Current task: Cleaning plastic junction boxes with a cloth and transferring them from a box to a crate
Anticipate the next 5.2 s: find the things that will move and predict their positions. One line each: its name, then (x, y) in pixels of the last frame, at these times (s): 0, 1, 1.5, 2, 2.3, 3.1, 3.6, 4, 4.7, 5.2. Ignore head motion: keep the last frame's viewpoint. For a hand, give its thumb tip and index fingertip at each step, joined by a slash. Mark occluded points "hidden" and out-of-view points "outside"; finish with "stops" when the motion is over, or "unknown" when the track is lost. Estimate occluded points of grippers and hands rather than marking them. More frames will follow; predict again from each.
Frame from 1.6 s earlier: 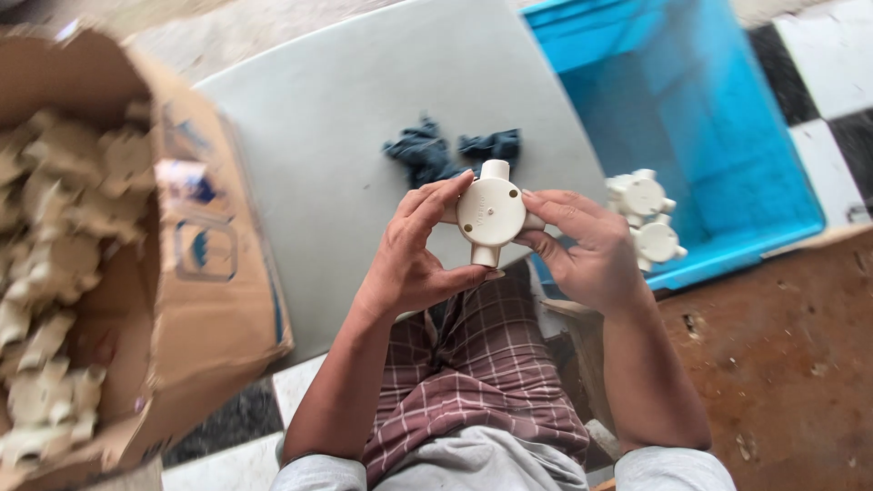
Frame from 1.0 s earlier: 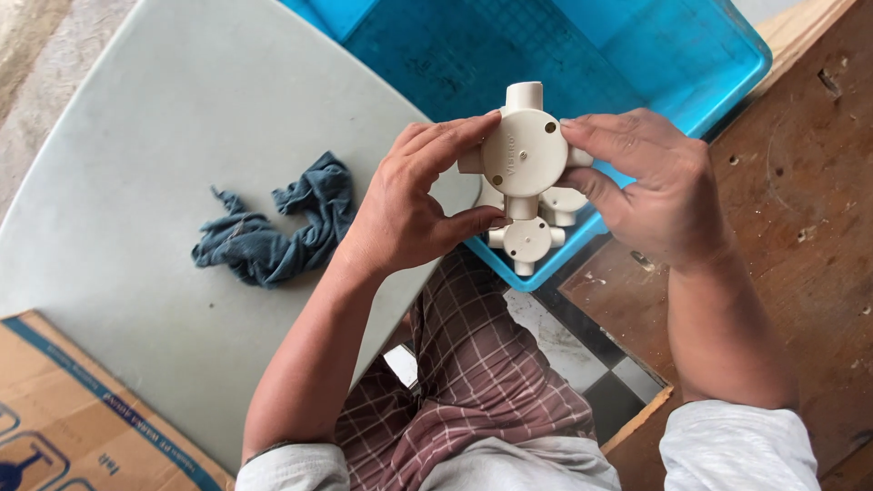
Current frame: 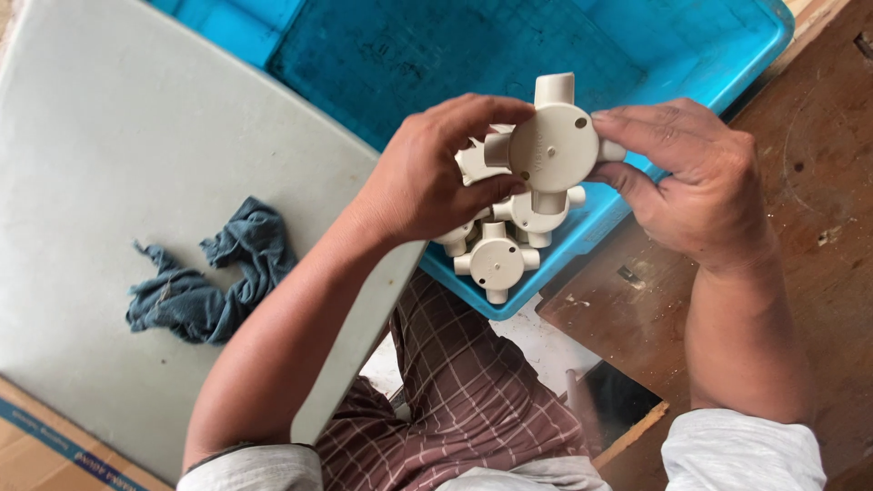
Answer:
white four-way junction box: (552, 149) (575, 116) (562, 150) (554, 151) (552, 154) (548, 153) (548, 153) hidden hidden hidden
left hand: (525, 179)/(527, 118) (563, 122)/(560, 80) (554, 148)/(545, 130) (548, 153)/(535, 134) (545, 158)/(539, 128) (546, 118)/(562, 102) (488, 133)/(508, 95) outside/(159, 456) outside outside
right hand: (583, 161)/(595, 124) (629, 107)/(617, 108) (597, 128)/(587, 141) (596, 147)/(590, 163) (599, 152)/(591, 167) (600, 131)/(599, 147) (553, 171)/(535, 138) (246, 488)/(213, 487) outside outside

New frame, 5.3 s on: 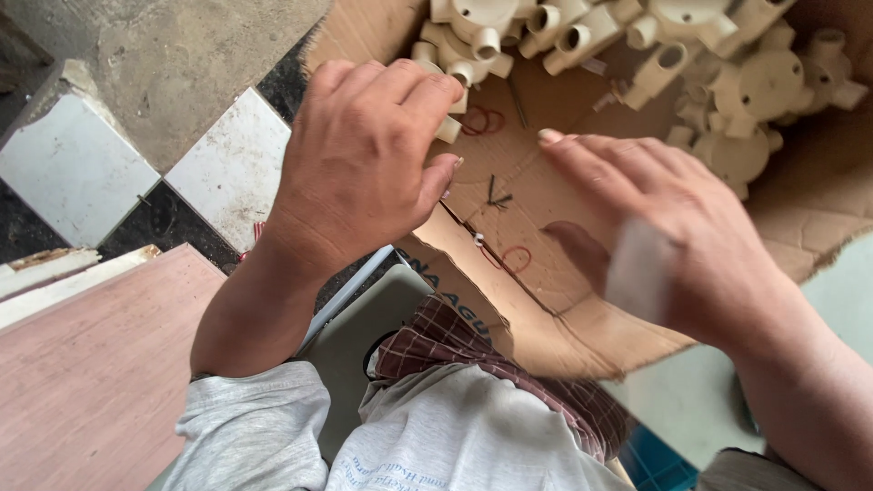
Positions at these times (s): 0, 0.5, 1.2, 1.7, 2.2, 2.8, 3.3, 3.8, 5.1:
white four-way junction box: hidden hidden (376, 129) (534, 184) outside (871, 466) (801, 359) (806, 348) outside
dark blue cloth: (803, 384) (803, 384) (803, 384) (803, 384) (803, 384) (803, 384) (803, 384) (806, 396) outside
left hand: (457, 165)/(452, 107) (387, 152)/(388, 115) (369, 159)/(372, 94) (515, 282)/(522, 117) outside (782, 464)/(850, 408) (750, 387)/(785, 324) (724, 361)/(823, 303) (786, 329)/outside
right hand: (547, 227)/(547, 139) (429, 181)/(426, 124) (444, 166)/(418, 119) (602, 233)/(638, 170) outside outside (734, 444)/(747, 442) (830, 374)/(825, 362) (843, 334)/(842, 327)

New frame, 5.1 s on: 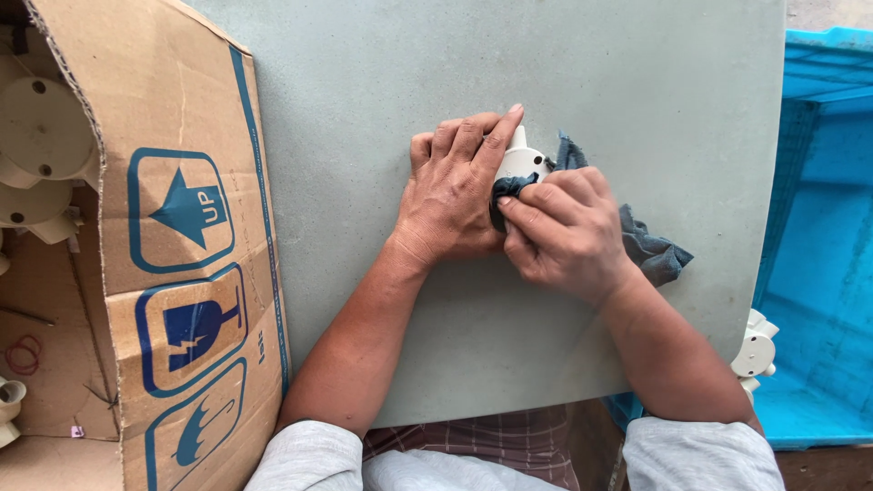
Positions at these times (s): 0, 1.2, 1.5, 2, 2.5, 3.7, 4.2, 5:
dark blue cloth: (621, 229) (606, 235) (608, 243) (614, 245) (635, 234) stops
left hand: (503, 227)/(514, 110) (521, 240)/(530, 128) (518, 241)/(522, 124) (522, 246)/(532, 133) (535, 234)/(521, 142) (513, 218)/(524, 112) (526, 217)/(527, 117) (518, 222)/(526, 129)
right hand: (505, 218)/(500, 210) (560, 178)/(561, 184) (548, 180)/(554, 185) (560, 165)/(561, 168) (558, 163)/(559, 165) (511, 199)/(505, 156) (538, 208)/(538, 185) (539, 190)/(531, 180)

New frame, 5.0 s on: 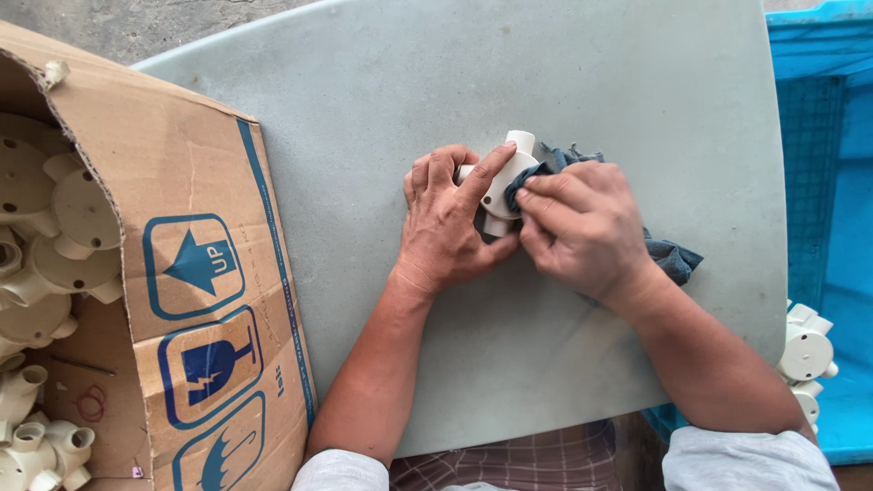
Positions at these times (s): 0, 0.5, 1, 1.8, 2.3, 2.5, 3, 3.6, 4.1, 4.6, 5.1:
dark blue cloth: (630, 232) (630, 235) (630, 233) (601, 239) (609, 247) (626, 234) (631, 238) (603, 247) (607, 247) (617, 240) (619, 237)
left hand: (516, 240)/(507, 151) (515, 229)/(504, 145) (505, 223)/(500, 146) (519, 237)/(494, 149) (506, 242)/(500, 144) (516, 227)/(494, 148) (513, 230)/(506, 149) (527, 246)/(504, 149) (537, 247)/(498, 153) (516, 236)/(497, 165) (497, 228)/(495, 161)
right hand: (524, 207)/(515, 198) (513, 216)/(502, 208) (506, 232)/(503, 224) (538, 182)/(534, 178) (540, 186)/(536, 181) (509, 217)/(505, 212) (503, 220)/(509, 221) (538, 179)/(542, 177) (541, 183)/(542, 180) (523, 192)/(522, 180) (488, 226)/(480, 211)

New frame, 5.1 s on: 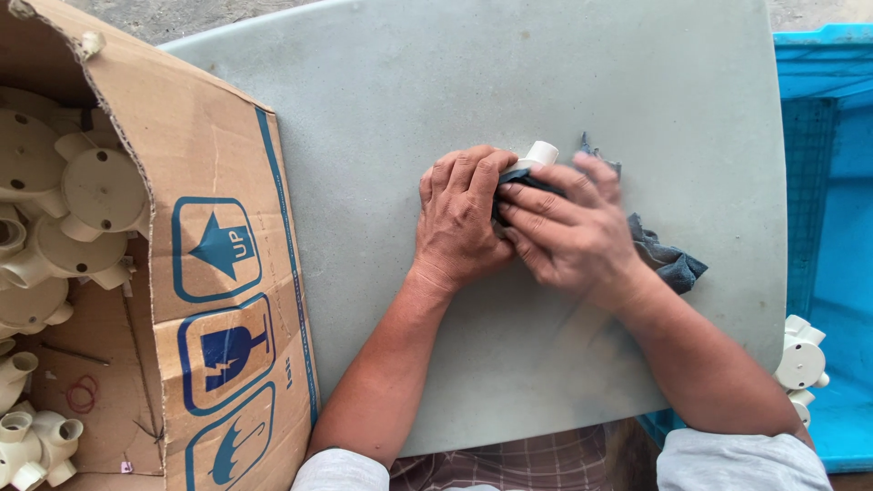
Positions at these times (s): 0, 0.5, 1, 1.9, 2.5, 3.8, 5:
dark blue cloth: (634, 239) (624, 243) (603, 253) (616, 268) (624, 284) (611, 272) (617, 270)
left hand: (508, 228)/(510, 161) (529, 234)/(522, 155) (529, 240)/(524, 148) (543, 227)/(535, 160) (524, 216)/(532, 155) (512, 237)/(537, 155) (516, 230)/(518, 143)
right hand: (504, 225)/(497, 210) (540, 219)/(545, 206) (541, 204)/(537, 195) (553, 210)/(541, 211) (581, 225)/(565, 225) (547, 204)/(545, 208) (570, 182)/(570, 183)

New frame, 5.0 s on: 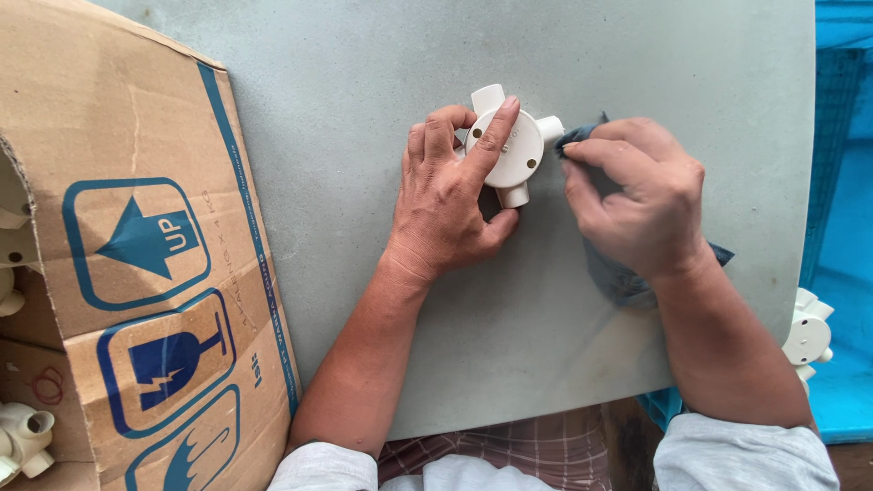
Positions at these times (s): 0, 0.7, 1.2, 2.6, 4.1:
left hand: (509, 205)/(512, 104) (512, 203)/(507, 100) (517, 199)/(505, 98) (510, 183)/(519, 116) (527, 215)/(508, 113)
right hand: (571, 151)/(571, 152) (555, 204)/(534, 196) (569, 196)/(551, 193) (546, 177)/(545, 170) (583, 155)/(577, 154)

